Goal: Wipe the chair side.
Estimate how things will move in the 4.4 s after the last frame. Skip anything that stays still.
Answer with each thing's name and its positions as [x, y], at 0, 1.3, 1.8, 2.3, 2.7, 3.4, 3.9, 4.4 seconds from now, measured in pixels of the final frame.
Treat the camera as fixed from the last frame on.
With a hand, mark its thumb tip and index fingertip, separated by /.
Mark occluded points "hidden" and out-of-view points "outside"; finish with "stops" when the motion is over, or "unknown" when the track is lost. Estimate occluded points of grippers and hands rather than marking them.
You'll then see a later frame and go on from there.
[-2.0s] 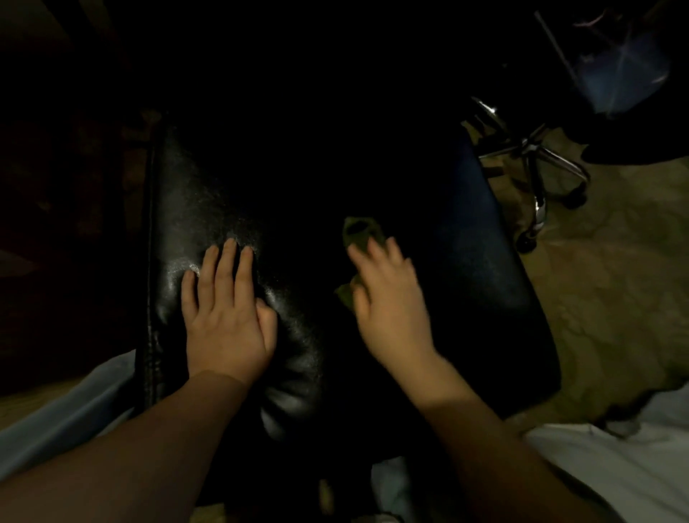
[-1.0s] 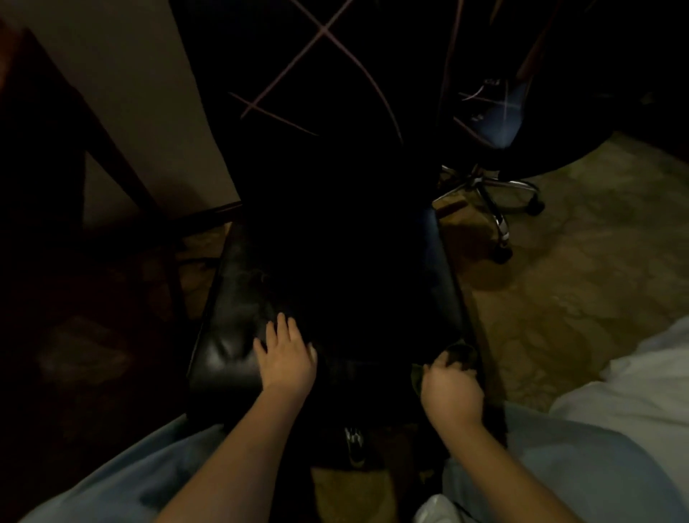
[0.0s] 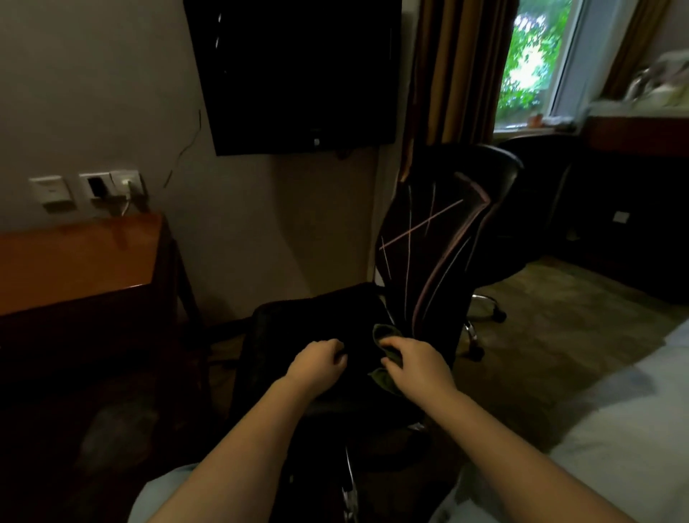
dark green cleaning cloth: [383, 356] [399, 200] [428, 169] [440, 181] [455, 167] [465, 181] [472, 199] [466, 181]
black swivel chair with pink lines: [382, 313] [405, 293] [405, 293] [437, 267] [446, 262] [439, 272] [433, 289] [436, 275]
left hand: [347, 354]/[345, 350] [374, 199]/[374, 206] [421, 184]/[413, 185] [438, 178]/[429, 181] [457, 170]/[452, 164] [466, 184]/[478, 173] [476, 204]/[482, 192] [471, 184]/[473, 175]
right hand: [382, 355]/[379, 333] [414, 190]/[407, 166] [437, 159]/[431, 149] [472, 154]/[482, 143] [476, 146]/[483, 144] [475, 153]/[480, 153] [481, 153]/[485, 158] [468, 156]/[471, 159]

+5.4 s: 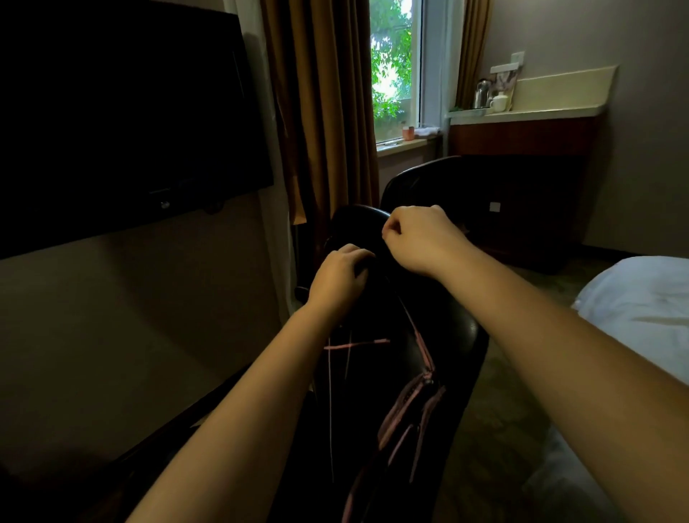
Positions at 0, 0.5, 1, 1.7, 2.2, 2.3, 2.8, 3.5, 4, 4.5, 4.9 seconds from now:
dark green cleaning cloth: [368, 265] [402, 337] [403, 337] [363, 264] [380, 299] [390, 320] [421, 414] [379, 288] [380, 294] [426, 413] [445, 422]
black swivel chair with pink lines: [371, 404] [371, 444] [370, 449] [368, 409] [369, 433] [365, 439] [395, 500] [367, 434] [370, 435] outside [338, 483]
left hand: [366, 266]/[375, 251] [401, 337]/[417, 314] [404, 353]/[416, 331] [364, 263]/[368, 248] [386, 298]/[395, 277] [396, 319]/[406, 295] [433, 415]/[445, 381] [384, 287]/[384, 276] [387, 290]/[390, 275] [443, 415]/[445, 391] [454, 421]/[451, 405]
right hand: [391, 226]/[383, 229] [396, 238]/[391, 237] [391, 240]/[386, 236] [380, 232]/[377, 230] [386, 232]/[385, 229] [388, 233]/[387, 232] [393, 248]/[387, 251] [380, 241]/[378, 240] [383, 231]/[381, 234] [390, 242]/[384, 246] [394, 246]/[389, 250]

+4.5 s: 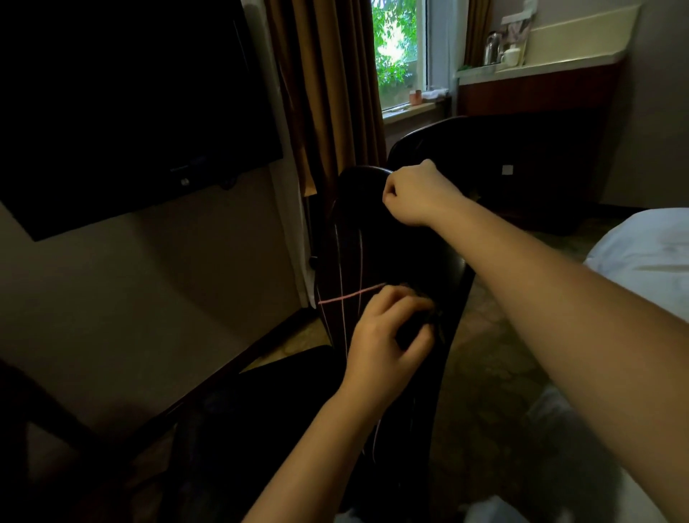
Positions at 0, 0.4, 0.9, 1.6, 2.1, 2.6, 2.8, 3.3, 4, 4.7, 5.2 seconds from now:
dark green cleaning cloth: [418, 321] [432, 323] [396, 272] [409, 286] [401, 334] [408, 323] [419, 301] [403, 326] [414, 292] [410, 304] [407, 332]
black swivel chair with pink lines: [393, 421] [352, 389] [392, 369] [403, 375] [334, 389] [342, 385] [339, 375] [338, 388] [381, 400] [337, 377] [336, 389]
left hand: [431, 320]/[434, 305] [438, 321]/[437, 311] [406, 270]/[407, 264] [419, 279]/[420, 268] [405, 340]/[405, 318] [412, 318]/[417, 306] [428, 295]/[430, 283] [409, 334]/[411, 316] [419, 312]/[429, 296] [412, 317]/[415, 294] [410, 337]/[414, 313]

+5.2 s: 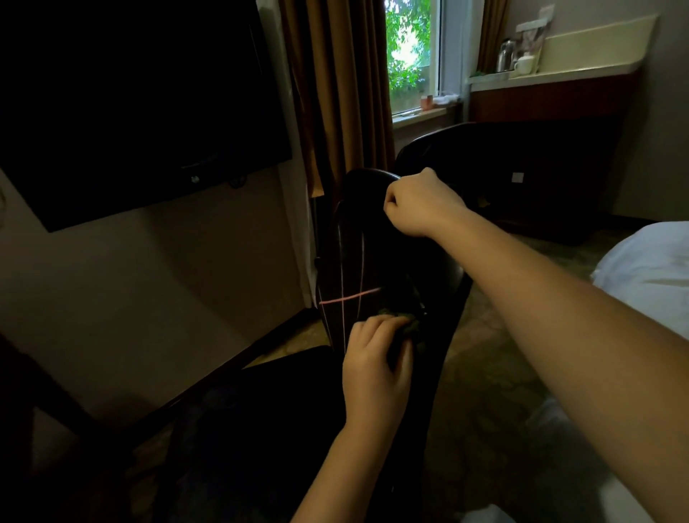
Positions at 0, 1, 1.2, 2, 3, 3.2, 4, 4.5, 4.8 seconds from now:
dark green cleaning cloth: [403, 334] [398, 345] [392, 340] [393, 353] [393, 350] [382, 374] [389, 326] [385, 344] [409, 301]
black swivel chair with pink lines: [332, 388] [322, 385] [326, 386] [322, 404] [328, 427] [321, 429] [331, 396] [325, 397] [334, 383]
left hand: [406, 340]/[410, 316] [409, 350]/[412, 334] [401, 341]/[407, 329] [397, 361]/[397, 333] [397, 358]/[395, 331] [387, 378]/[381, 356] [388, 356]/[397, 317] [395, 351]/[394, 326] [414, 303]/[415, 283]
right hand: [392, 200]/[391, 206] [391, 203]/[389, 209] [389, 201]/[389, 209] [385, 197]/[382, 206] [378, 218]/[377, 220] [381, 214]/[378, 217] [381, 205]/[377, 209] stops

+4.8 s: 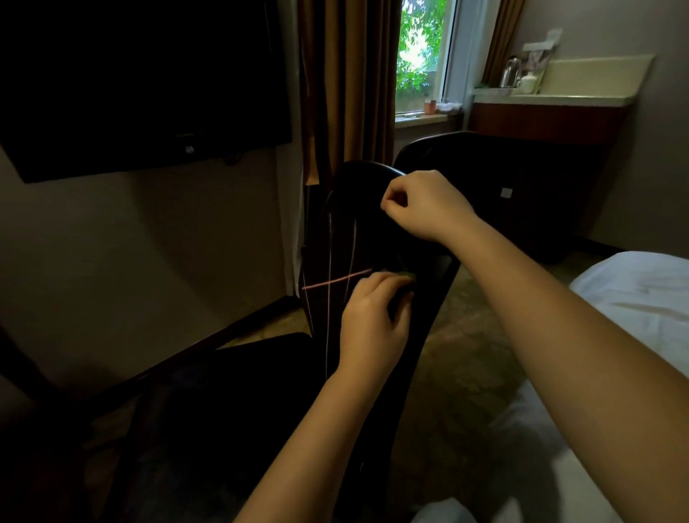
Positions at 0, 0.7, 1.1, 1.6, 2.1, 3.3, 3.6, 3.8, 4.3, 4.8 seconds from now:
dark green cleaning cloth: [402, 293] [366, 350] [397, 297] [357, 360] [391, 315] [401, 304] [393, 323] [374, 348] [371, 347] [393, 314]
black swivel chair with pink lines: [318, 367] [298, 380] [315, 364] [291, 386] [315, 375] [317, 372] [318, 383] [305, 391] [302, 392] [317, 381]
left hand: [407, 295]/[409, 276] [367, 359]/[375, 335] [399, 302]/[404, 280] [357, 368]/[366, 343] [393, 321]/[397, 296] [403, 307]/[405, 286] [396, 329]/[400, 301] [379, 355]/[382, 328] [378, 348]/[379, 326] [391, 324]/[399, 296]

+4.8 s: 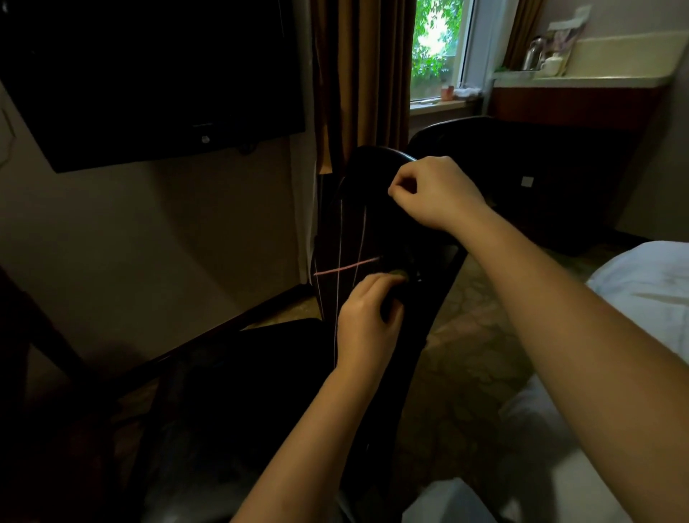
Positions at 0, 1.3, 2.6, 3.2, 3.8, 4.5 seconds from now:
dark green cleaning cloth: [395, 293] [349, 368] [345, 377] [376, 302] [334, 389] [344, 374]
black swivel chair with pink lines: [321, 356] [323, 340] [318, 351] [333, 387] stops
left hand: [394, 303]/[402, 276] [355, 373]/[358, 351] [345, 379]/[350, 362] [383, 305]/[384, 282] [340, 388]/[339, 367] [347, 371]/[348, 351]
right hand: [392, 181]/[386, 184] [391, 181]/[387, 185] [390, 184]/[387, 187] [432, 375]/[421, 372] [442, 506]/[445, 486] [441, 504]/[444, 487]

